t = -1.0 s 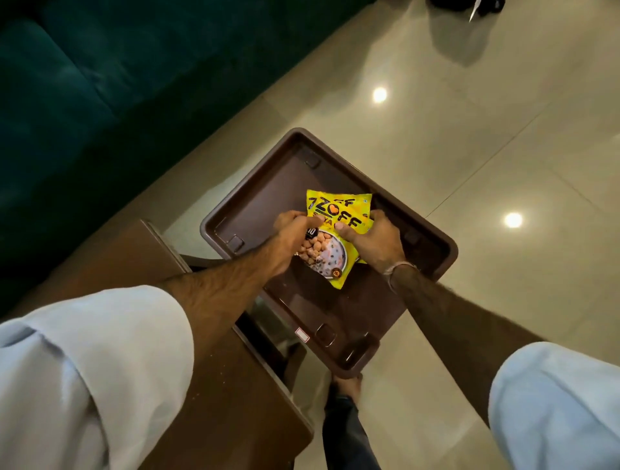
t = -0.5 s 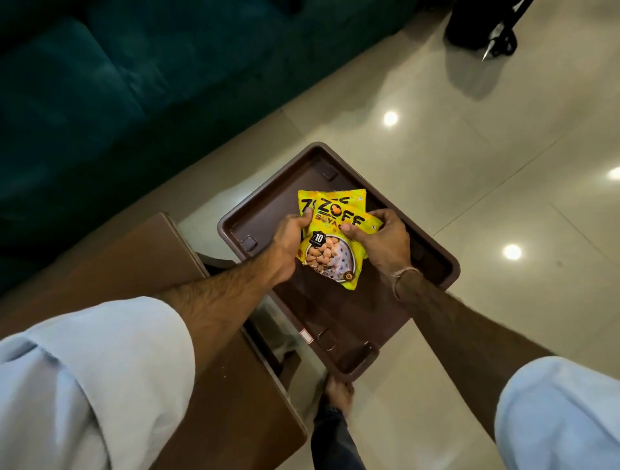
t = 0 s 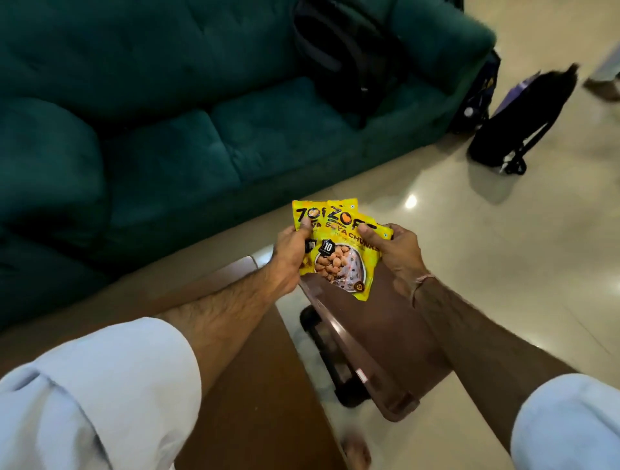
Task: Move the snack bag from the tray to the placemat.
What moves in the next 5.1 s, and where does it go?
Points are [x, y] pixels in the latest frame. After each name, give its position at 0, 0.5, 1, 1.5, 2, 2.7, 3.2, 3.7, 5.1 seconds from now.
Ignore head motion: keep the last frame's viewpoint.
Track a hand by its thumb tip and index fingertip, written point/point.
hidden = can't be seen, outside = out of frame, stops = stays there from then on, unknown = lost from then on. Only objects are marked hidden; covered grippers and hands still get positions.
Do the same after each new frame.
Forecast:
yellow Zoff soya chunks bag: [312, 231] outside outside outside outside outside outside outside outside
yellow Zoff soya chunks bag: [344, 252] [72, 156] outside outside outside outside [65, 440] [63, 442] [110, 437]
left hand: [309, 221]/[317, 230] outside/[22, 135] unknown
right hand: [359, 230]/[369, 236] [59, 82]/[103, 95] unknown

